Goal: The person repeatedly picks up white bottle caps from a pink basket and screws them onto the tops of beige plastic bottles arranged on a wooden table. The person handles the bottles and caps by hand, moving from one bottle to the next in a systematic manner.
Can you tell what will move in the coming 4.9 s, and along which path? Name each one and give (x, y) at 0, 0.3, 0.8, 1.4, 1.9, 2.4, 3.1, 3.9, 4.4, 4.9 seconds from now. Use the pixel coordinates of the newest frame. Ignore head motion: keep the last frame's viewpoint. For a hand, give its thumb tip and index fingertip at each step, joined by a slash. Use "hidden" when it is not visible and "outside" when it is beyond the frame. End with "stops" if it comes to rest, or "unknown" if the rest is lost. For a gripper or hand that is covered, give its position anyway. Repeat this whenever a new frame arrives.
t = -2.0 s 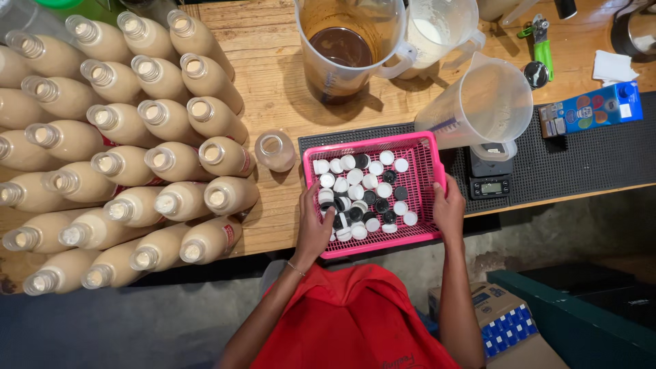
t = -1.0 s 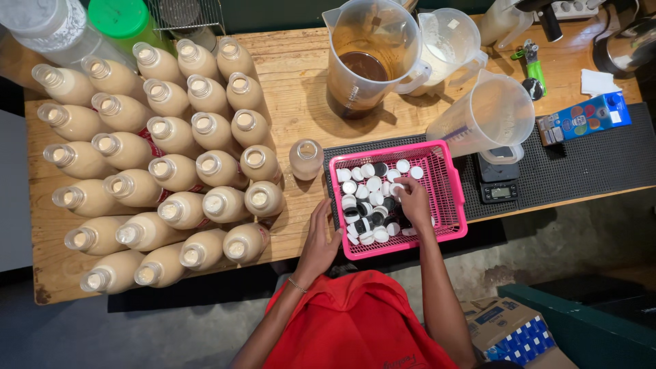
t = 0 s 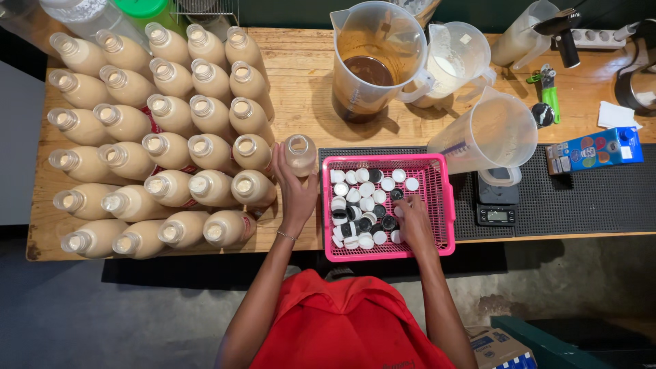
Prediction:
beige filled bottle: (253, 189) (253, 189) (253, 189) (253, 189) (254, 189) (254, 189) (257, 190) (258, 191) (284, 200) (292, 208)
white bottle cap: hidden hidden (380, 201) (350, 206) (281, 190) (232, 184) (238, 185) (236, 188) (267, 195) (277, 204)
left hand: (313, 173)/(283, 142) (310, 174)/(280, 141) (291, 230)/(281, 198) (261, 235)/(260, 212) (254, 203)/(220, 181) (256, 190)/(216, 176) (255, 192)/(216, 176) (253, 197)/(217, 178) (289, 208)/(261, 180) (295, 212)/(286, 187)
right hand: (398, 221)/(393, 206) (400, 217)/(397, 200) (368, 206)/(374, 196) (345, 215)/(352, 201) (275, 200)/(280, 178) (233, 197)/(222, 176) (245, 196)/(244, 182) (241, 203)/(233, 187) (255, 204)/(264, 187) (261, 203)/(268, 195)

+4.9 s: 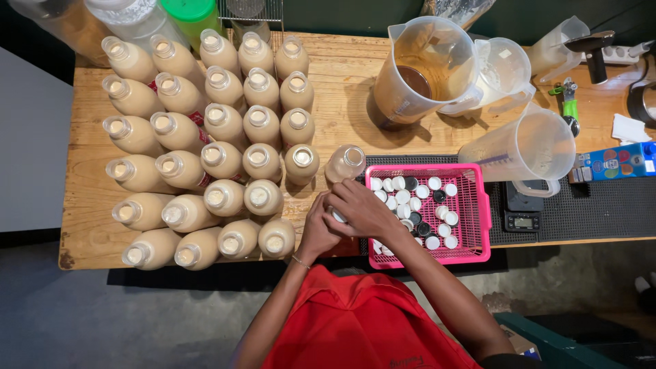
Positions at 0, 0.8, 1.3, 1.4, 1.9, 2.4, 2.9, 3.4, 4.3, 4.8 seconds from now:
nearly empty clear bottle: (345, 164) (345, 164) (345, 164) (345, 164) (345, 164) (345, 164) (348, 162) (351, 165) (388, 199) (361, 212)
beige filled bottle: (335, 215) (335, 222) (337, 223) (337, 223) (340, 223) (347, 200) (344, 197) (344, 197) (337, 179) (340, 171)
white bottle cap: (339, 215) hidden hidden hidden (349, 219) (357, 195) (354, 195) (353, 195) (344, 173) (348, 165)
left hand: (347, 222)/(339, 197) (342, 216)/(336, 199) (346, 222)/(339, 208) (346, 222)/(339, 208) (349, 222)/(342, 209) (358, 203)/(345, 184) (361, 209)/(329, 182) (355, 210)/(326, 182) (336, 197)/(318, 182) (329, 192)/(320, 182)
right hand: (323, 214)/(329, 206) (325, 213)/(314, 214) (338, 219)/(320, 207) (330, 214)/(319, 216) (340, 207)/(332, 201) (346, 209)/(354, 185) (366, 172)/(371, 146) (351, 171)/(357, 149) (393, 210)/(409, 187) (355, 223)/(364, 200)

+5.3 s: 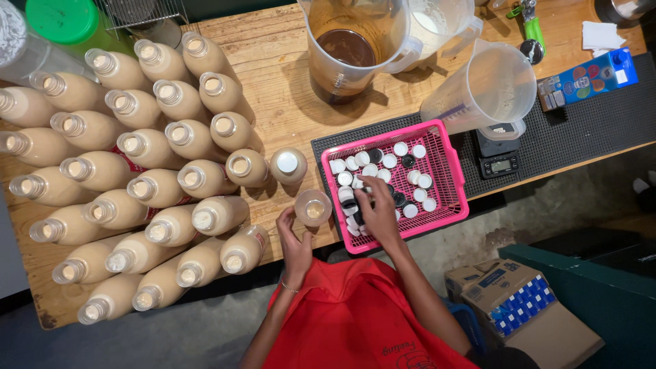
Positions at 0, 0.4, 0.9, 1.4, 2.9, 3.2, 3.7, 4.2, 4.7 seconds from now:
white bottle cap: hidden (385, 176) (386, 187) (388, 208) (309, 211) (309, 210) (310, 209) (311, 213) (310, 215)
left hand: (307, 236)/(291, 207) (338, 250)/(348, 244) (383, 211)/(386, 192) (384, 216)/(389, 201) (318, 227)/(304, 191) stops
right hand: (356, 191)/(356, 176) (378, 184)/(383, 179) (393, 187)/(392, 184) (381, 219)/(386, 199) (297, 228)/(301, 192) (298, 218)/(316, 202) (300, 215)/(312, 202) (305, 223)/(310, 205) (304, 223)/(304, 207)

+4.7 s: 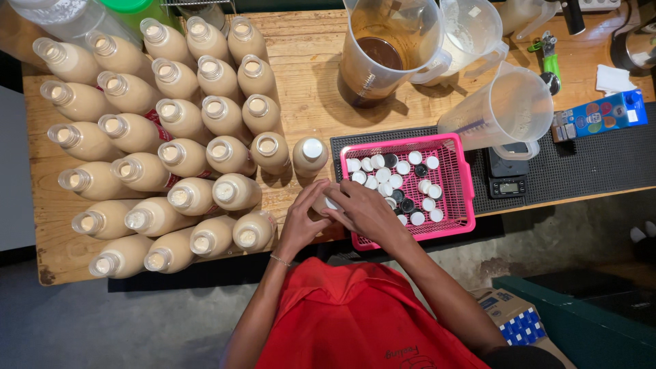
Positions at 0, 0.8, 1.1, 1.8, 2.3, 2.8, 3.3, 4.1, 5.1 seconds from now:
nearly empty clear bottle: (326, 203) (320, 194) (320, 191) (313, 172) (307, 140) (298, 105) (296, 93) stops
beige filled bottle: (311, 157) (311, 157) (311, 157) (307, 136) (302, 103) (295, 68) (294, 51) stops
white bottle cap: (313, 149) (313, 149) (313, 149) (309, 126) (302, 89) (295, 51) (294, 35) stops
white bottle cap: (332, 202) (323, 192) (325, 188) (316, 166) (309, 129) (297, 90) (296, 75) stops
left hand: (339, 218)/(329, 183) (319, 219)/(293, 186) (316, 215)/(295, 184) (313, 197)/(291, 177) (311, 170)/(296, 156) (314, 154)/(297, 135) (312, 157)/(300, 143) (348, 194)/(345, 178) (332, 200)/(328, 184)
right hand: (326, 208)/(328, 194) (314, 208)/(322, 179) (303, 207)/(330, 150) (299, 187)/(330, 145) (295, 154)/(321, 116) (284, 121)/(310, 81) (287, 107)/(311, 67) (387, 192)/(394, 181) (387, 193)/(385, 186)

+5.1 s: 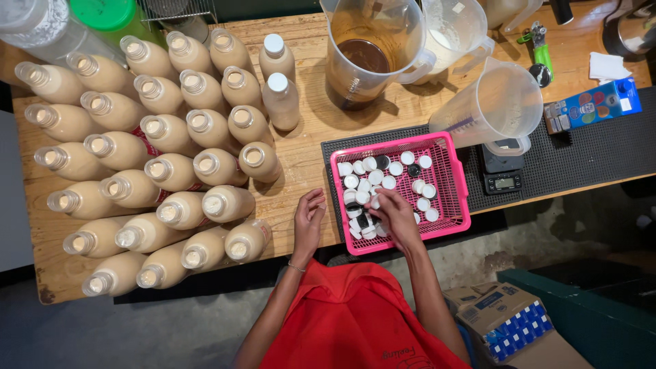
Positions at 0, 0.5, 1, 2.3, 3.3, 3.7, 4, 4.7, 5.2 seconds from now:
beige filled bottle: (260, 162) (260, 162) (256, 159) (254, 160) (300, 202) (309, 211) (309, 211) (312, 219) (313, 223)
white bottle cap: (376, 202) (335, 195) (262, 154) (249, 155) (303, 201) (313, 212) (311, 209) (313, 220) (317, 224)
left hand: (324, 205)/(319, 190) (287, 200)/(258, 185) (268, 172)/(229, 161) (268, 165)/(237, 154) (314, 220)/(293, 183) (316, 230)/(306, 192) (321, 219)/(306, 190) (320, 216)/(310, 198) (332, 229)/(314, 199)
right hand: (379, 196)/(376, 188) (325, 203)/(340, 195) (249, 169)/(251, 139) (244, 167)/(224, 150) (292, 214)/(293, 196) (296, 220)/(305, 202) (292, 213)/(312, 200) (299, 216)/(306, 211) (301, 222)/(313, 216)

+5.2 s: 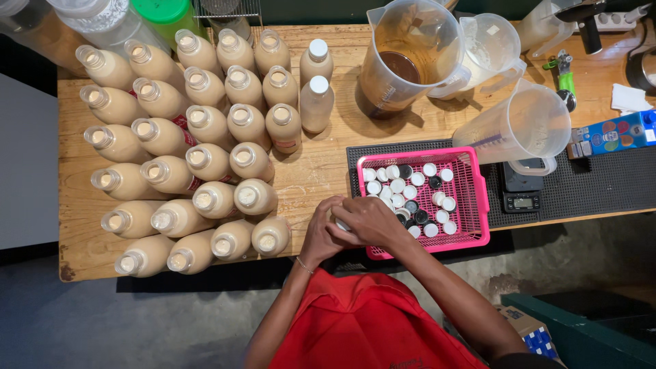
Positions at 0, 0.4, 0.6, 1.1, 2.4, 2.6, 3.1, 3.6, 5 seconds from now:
beige filled bottle: (338, 223) (341, 222) (340, 219) (323, 174) (317, 136) stops
white bottle cap: (342, 224) (342, 221) (343, 217) (330, 167) (320, 123) stops
white bottle cap: hidden hidden hidden hidden hidden hidden (395, 192) (374, 211) (259, 245)
left hand: (354, 232)/(339, 201) (353, 222)/(339, 203) (354, 226)/(332, 199) (336, 194)/(307, 170) (349, 201)/(343, 195) (342, 202)/(338, 196) (354, 210)/(352, 197) (372, 223)/(371, 202) (276, 262)/(246, 244)
right hand: (330, 221)/(341, 216) (333, 214)/(343, 216) (333, 213)/(346, 215) (314, 165)/(329, 156) (378, 199)/(384, 190) (384, 194)/(387, 191) (401, 199)/(407, 183) (375, 220)/(374, 199) (265, 254)/(250, 238)

